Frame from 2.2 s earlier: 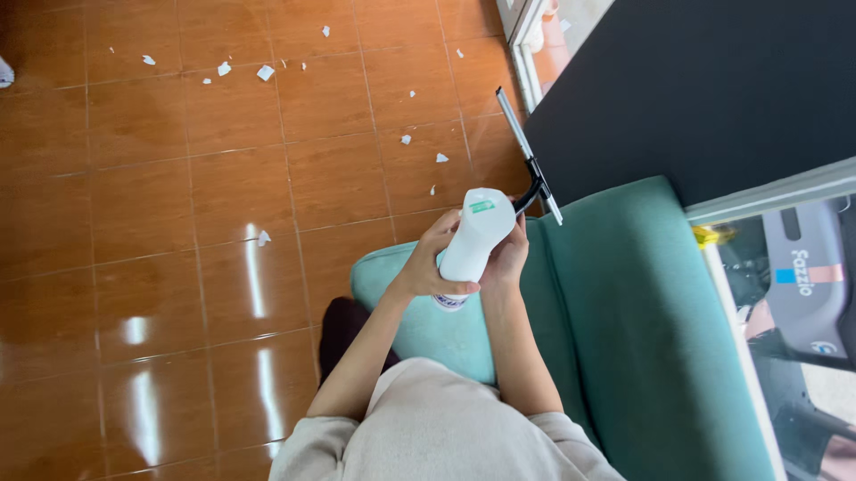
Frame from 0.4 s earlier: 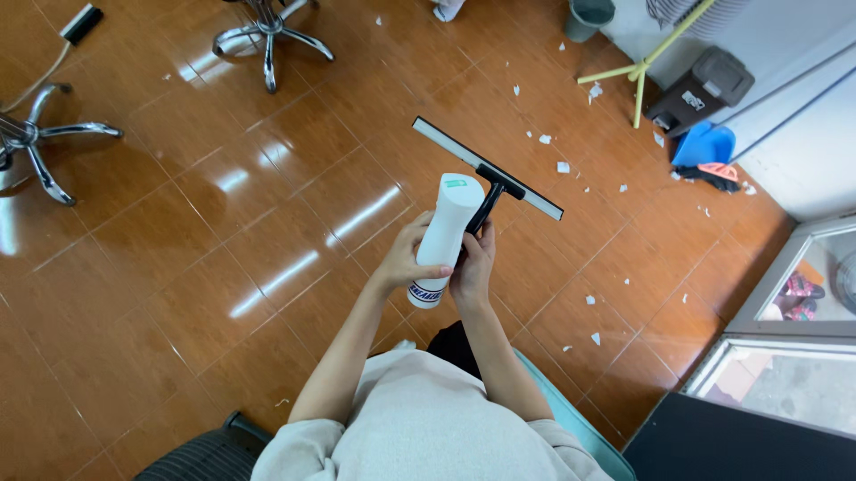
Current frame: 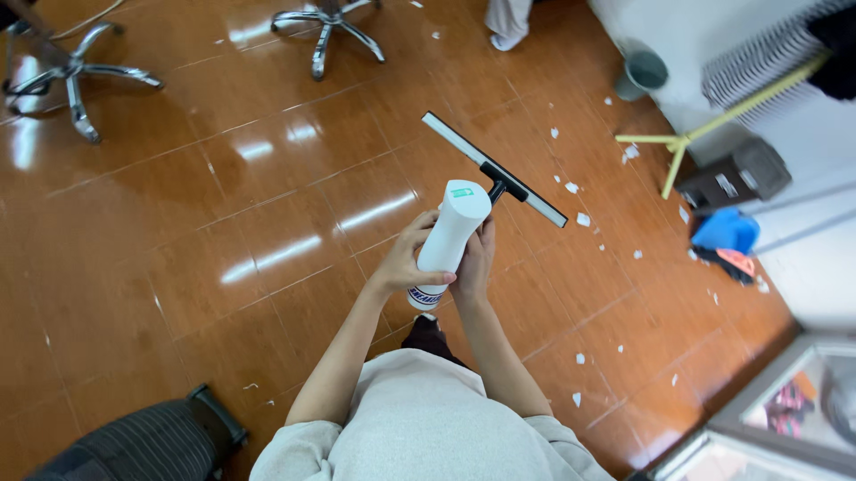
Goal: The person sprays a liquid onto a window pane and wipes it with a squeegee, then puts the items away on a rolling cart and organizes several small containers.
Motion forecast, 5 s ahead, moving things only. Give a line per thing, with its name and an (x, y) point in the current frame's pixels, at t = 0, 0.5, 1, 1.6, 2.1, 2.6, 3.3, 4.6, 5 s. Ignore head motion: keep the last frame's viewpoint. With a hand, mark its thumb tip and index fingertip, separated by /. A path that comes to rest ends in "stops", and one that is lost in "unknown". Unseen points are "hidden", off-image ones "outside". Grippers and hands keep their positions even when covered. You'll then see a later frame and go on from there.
white spray bottle: (448, 243) (413, 182) (242, 145) (13, 71) outside outside outside outside outside
black-handled squeegee: (502, 184) (426, 100) (200, 62) outside outside outside outside outside outside
left hand: (451, 281)/(457, 242) (433, 211)/(421, 179) (279, 164)/(261, 145) (76, 95)/(45, 79) outside outside outside outside outside
right hand: (467, 221)/(469, 205) (415, 157)/(414, 140) (250, 105)/(231, 93) (28, 97)/(16, 88) outside outside outside outside outside

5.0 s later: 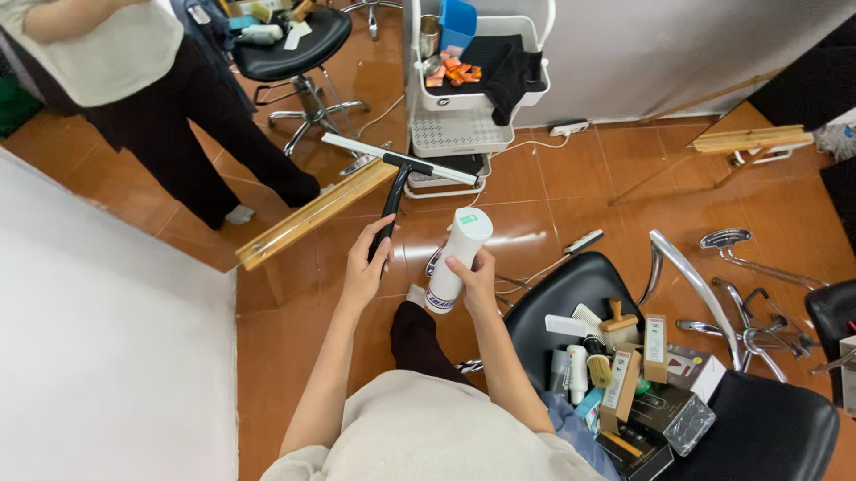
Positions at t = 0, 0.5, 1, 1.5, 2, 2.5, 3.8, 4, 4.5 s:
white spray bottle: (459, 257) (499, 143) (507, 78) (500, 21) (495, 8) stops
black-handled squeegee: (405, 170) (503, 94) (477, 26) outside outside outside outside outside outside
left hand: (389, 240)/(393, 217) (480, 138)/(476, 109) (480, 60)/(470, 39) (479, 2)/outside outside outside (472, 47)/(466, 35) (467, 43)/(469, 36) (449, 46)/(452, 48)
right hand: (447, 257)/(450, 236) (495, 141)/(489, 131) (494, 79)/(505, 69) (485, 16)/(496, 17) (483, 7)/outside outside outside outside outside

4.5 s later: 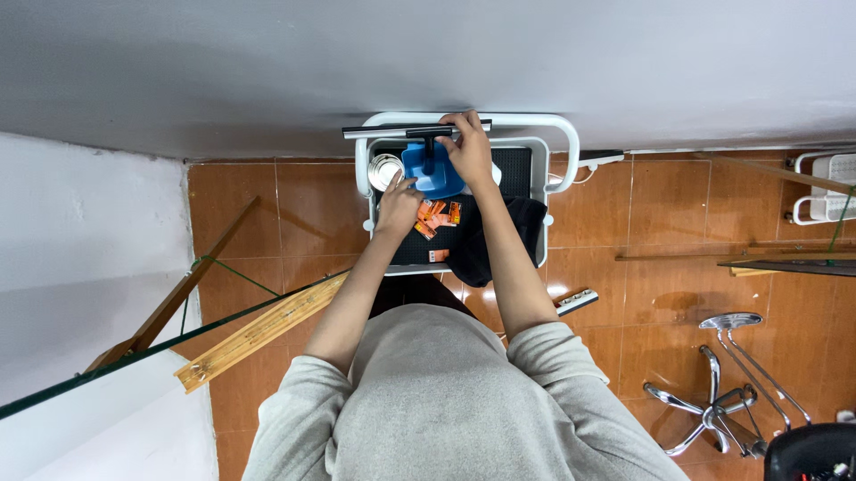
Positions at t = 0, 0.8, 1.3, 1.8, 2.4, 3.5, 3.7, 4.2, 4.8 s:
small orange packet: hidden hidden hidden hidden hidden (400, 226) (395, 206) (387, 177) (392, 177)
small orange packet: hidden hidden (424, 226) (426, 230) (416, 251) (411, 230) (406, 207) (398, 168) hidden
left hand: (417, 198)/(423, 197) (422, 198)/(426, 184) (410, 219)/(407, 208) (405, 240)/(403, 227) (395, 238)/(394, 226) (398, 229)/(394, 224) (395, 213)/(388, 203) (388, 189)/(378, 177) (389, 200)/(386, 188)
right hand: (431, 132)/(438, 112) (444, 177)/(447, 174) (427, 223)/(431, 219) (424, 238)/(430, 221) (417, 255)/(421, 249) (414, 239)/(417, 230) (409, 214)/(410, 207) (402, 173)/(401, 161) (398, 177)/(399, 161)

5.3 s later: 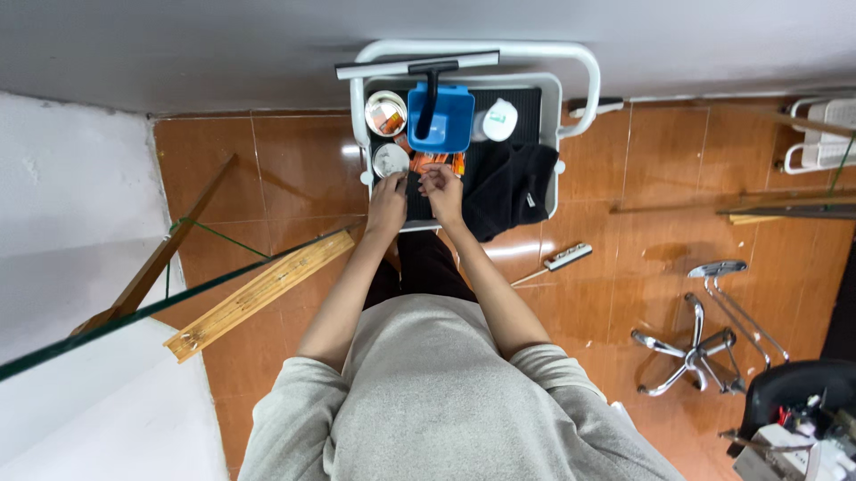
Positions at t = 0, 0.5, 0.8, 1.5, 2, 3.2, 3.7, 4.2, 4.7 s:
round silver tin lid: (391, 162) (403, 198) stops
small orange packet: hidden hidden hidden (399, 159) (399, 159) (399, 159) (401, 162) (404, 165) (403, 181)
small orange packet: hidden hidden hidden hidden hidden hidden hidden (431, 166) (427, 183)
left hand: (400, 198)/(406, 179) (408, 222)/(406, 220) (404, 200)/(404, 192) (394, 182)/(399, 172) (404, 173)/(397, 154) (403, 177)/(403, 164) (398, 181)/(406, 154) (393, 182)/(397, 157) (411, 184)/(406, 175)
right hand: (421, 171)/(419, 162) (430, 193)/(429, 185) (417, 184)/(421, 174) (407, 178)/(416, 166) (415, 168)/(418, 149) (421, 172)/(422, 169) (412, 162)/(436, 166) (427, 176)/(441, 171) (426, 189)/(428, 182)

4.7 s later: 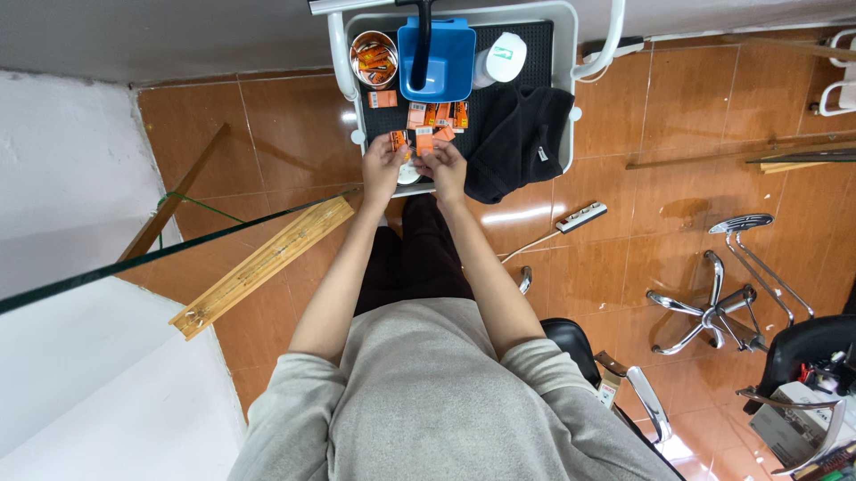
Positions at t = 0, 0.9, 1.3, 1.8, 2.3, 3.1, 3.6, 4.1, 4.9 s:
small orange packet: (397, 140) (377, 70) (373, 58) hidden hidden hidden hidden hidden hidden
small orange packet: (424, 140) (394, 62) hidden hidden hidden hidden hidden hidden hidden
small orange packet: (383, 99) (383, 99) (383, 99) (383, 99) (386, 104) (391, 112) (368, 130) (371, 134) (364, 64)
small orange packet: hidden hidden hidden hidden hidden (403, 131) (399, 131) (401, 128) (390, 54)
left hand: (406, 143)/(400, 133) (385, 87)/(366, 61) (384, 85)/(361, 54) (390, 130)/(389, 111) (388, 119)/(388, 85) (390, 122)/(393, 114) (372, 133)/(367, 125) (375, 135)/(370, 124) (368, 79)/(355, 67)
right hand: (423, 147)/(425, 139) (400, 73)/(400, 58) (399, 74)/(396, 57) (417, 123)/(420, 119) (404, 125)/(424, 120) (407, 134)/(415, 127) (398, 136)/(409, 123) (403, 134)/(407, 126) (395, 57)/(395, 43)

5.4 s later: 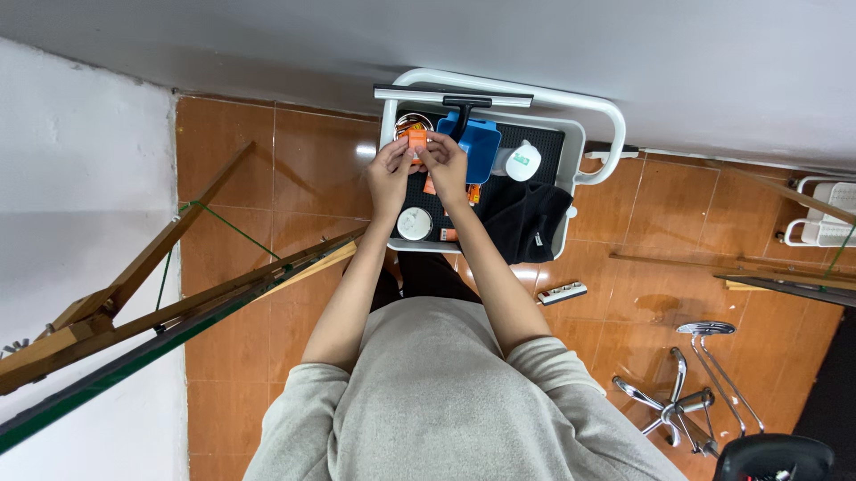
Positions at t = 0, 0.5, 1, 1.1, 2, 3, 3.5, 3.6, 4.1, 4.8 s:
small orange packet: (429, 184) (429, 184) (429, 184) (429, 184) (436, 190) (411, 172) (409, 160) (415, 152) (416, 138) hidden
small orange packet: (448, 234) (448, 234) (448, 232) (448, 232) (448, 228) (433, 165) (408, 136) hidden hidden hidden
left hand: (410, 149)/(407, 137) (413, 175)/(413, 163) (429, 220)/(433, 210) (432, 215)/(434, 201) (437, 197)/(428, 193) (414, 180)/(410, 168) (411, 169)/(408, 155) (412, 164)/(407, 147) (416, 177)/(415, 166) (445, 210)/(442, 197)
right hand: (417, 145)/(421, 129) (433, 165)/(436, 152) (449, 228)/(451, 218) (446, 233)/(448, 223) (447, 219)/(452, 214) (433, 155)/(440, 139) (410, 142)/(411, 128) (414, 139)/(414, 127) (439, 148)/(440, 140) (458, 216)/(456, 204)

